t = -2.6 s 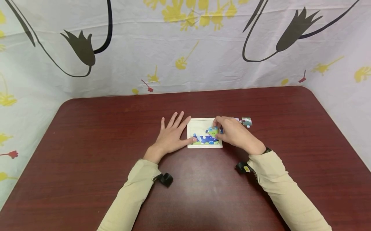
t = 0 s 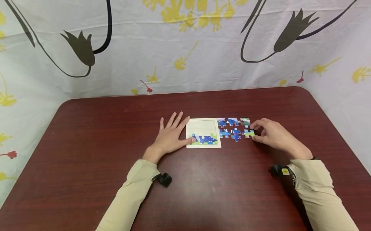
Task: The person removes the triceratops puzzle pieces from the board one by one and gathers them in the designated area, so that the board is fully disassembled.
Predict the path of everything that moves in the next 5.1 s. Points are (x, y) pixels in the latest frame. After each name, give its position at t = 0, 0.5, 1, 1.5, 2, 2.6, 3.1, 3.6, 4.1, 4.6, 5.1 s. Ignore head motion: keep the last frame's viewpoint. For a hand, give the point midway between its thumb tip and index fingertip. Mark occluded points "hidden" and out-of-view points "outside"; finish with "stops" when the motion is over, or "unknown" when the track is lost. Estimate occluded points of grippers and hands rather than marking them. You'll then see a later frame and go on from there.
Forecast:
blue corner puzzle piece with green base: (195, 140) (195, 140) (195, 140) (195, 140) (194, 140) (194, 139) (193, 139) (193, 140) (219, 134) (226, 145) (225, 146)
right hand: (256, 133) (240, 132) (200, 142) (198, 142) (198, 142) (198, 142) (199, 142) (197, 141) (224, 137) (233, 146) (232, 147)

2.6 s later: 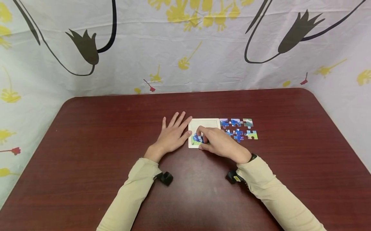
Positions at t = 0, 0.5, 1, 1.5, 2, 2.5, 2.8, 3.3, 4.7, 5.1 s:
blue corner puzzle piece with green base: (197, 139) (196, 139) (195, 140) (222, 135) (229, 146) (228, 147) (228, 147) hidden (228, 149) (228, 149)
right hand: (201, 142) (201, 142) (200, 141) (227, 138) (235, 147) (234, 148) (235, 148) (223, 144) (212, 143) (212, 143)

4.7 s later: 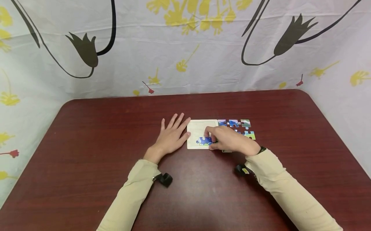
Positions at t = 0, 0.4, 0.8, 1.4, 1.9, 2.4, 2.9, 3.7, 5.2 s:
dark blue edge puzzle piece: (204, 141) (204, 141) (204, 141) (203, 141) (228, 137) (242, 146) (241, 148) (239, 148) hidden
right hand: (211, 143) (210, 143) (210, 141) (210, 141) (236, 136) (250, 145) (248, 148) (242, 143) (217, 143)

